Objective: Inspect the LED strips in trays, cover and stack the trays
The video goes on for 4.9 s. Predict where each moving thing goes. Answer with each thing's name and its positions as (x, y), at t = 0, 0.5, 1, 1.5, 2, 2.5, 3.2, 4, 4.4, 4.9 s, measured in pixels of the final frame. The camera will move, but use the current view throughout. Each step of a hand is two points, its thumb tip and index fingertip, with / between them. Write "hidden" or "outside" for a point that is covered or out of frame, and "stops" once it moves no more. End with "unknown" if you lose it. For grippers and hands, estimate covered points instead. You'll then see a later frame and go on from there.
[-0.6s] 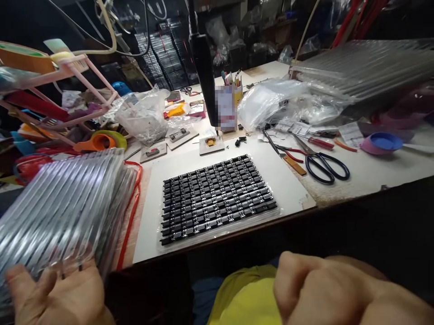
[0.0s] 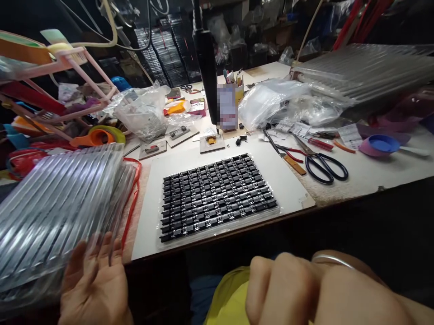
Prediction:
knife with flat orange-brown handle: (294, 165) (294, 165) (294, 165) (294, 165) (294, 165) (294, 165) (294, 165) (294, 165) (293, 162) (294, 154)
left hand: (100, 257)/(80, 243) (159, 249)/(151, 229) (181, 241)/(160, 219) (183, 240)/(164, 219) (184, 241)/(162, 220) (210, 239)/(205, 216) (171, 228)/(159, 207) (162, 191)/(158, 181) (177, 188)/(173, 175) (253, 174)/(250, 159)

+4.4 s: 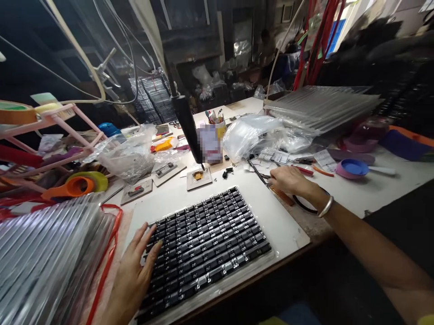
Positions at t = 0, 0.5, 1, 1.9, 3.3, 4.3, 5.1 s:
knife with flat orange-brown handle: (281, 193) (280, 186) (243, 169) (246, 186) (249, 180) (272, 202) (273, 203)
left hand: (161, 243)/(157, 225) (243, 213)/(238, 196) (247, 212)/(239, 195) (248, 213)/(239, 195) (120, 299)/(126, 276) (173, 317)/(139, 285) (166, 317)/(137, 288)
right hand: (271, 180)/(275, 184) (282, 189)/(284, 188) (241, 173)/(237, 168) (242, 188)/(235, 189) (240, 186)/(253, 187) (264, 204)/(266, 190) (265, 204)/(268, 195)

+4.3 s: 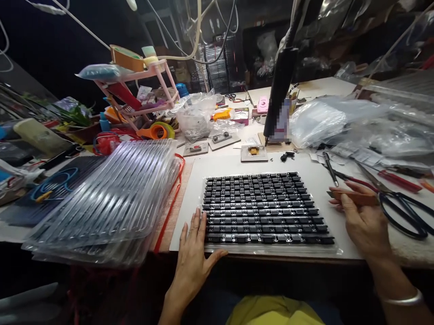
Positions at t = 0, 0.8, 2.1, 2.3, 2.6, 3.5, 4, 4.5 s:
knife with flat orange-brown handle: (353, 197) (352, 198) (358, 198) (357, 197) (358, 197) (357, 199) (352, 198) (350, 219)
left hand: (223, 247)/(205, 213) (219, 244)/(203, 215) (227, 238)/(224, 213) (238, 237)/(233, 211) (267, 239)/(264, 211) (237, 241)/(231, 214) (226, 242)/(213, 211) (238, 246)/(235, 220)
right hand: (340, 195)/(344, 182) (341, 196)/(343, 188) (349, 198)/(354, 183) (351, 199)/(353, 184) (352, 200)/(353, 185) (348, 201)/(350, 185) (343, 200)/(348, 185) (328, 222)/(329, 206)

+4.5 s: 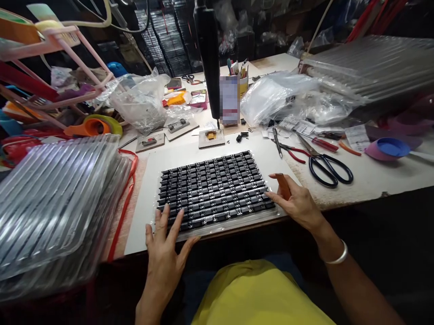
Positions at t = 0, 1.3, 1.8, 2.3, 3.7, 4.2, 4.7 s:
clear tray of black LED strips: (214, 190) (216, 195) (216, 195) (222, 196) (242, 212) (258, 214) (365, 254)
clear ribbed plastic lid: (54, 194) (49, 206) (188, 158) (227, 186) (236, 207) (250, 208) (371, 253)
knife with flat orange-brown handle: (283, 186) hidden (283, 161) hidden (280, 153) stops
left hand: (193, 234)/(185, 210) (63, 238)/(90, 216) (70, 256)/(71, 236) (148, 227)/(148, 219) unknown

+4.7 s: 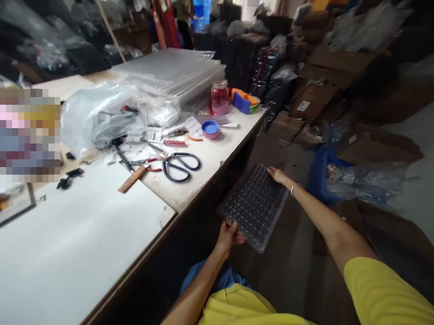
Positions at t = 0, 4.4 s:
right hand: (266, 172)/(268, 170) (89, 233)/(107, 216)

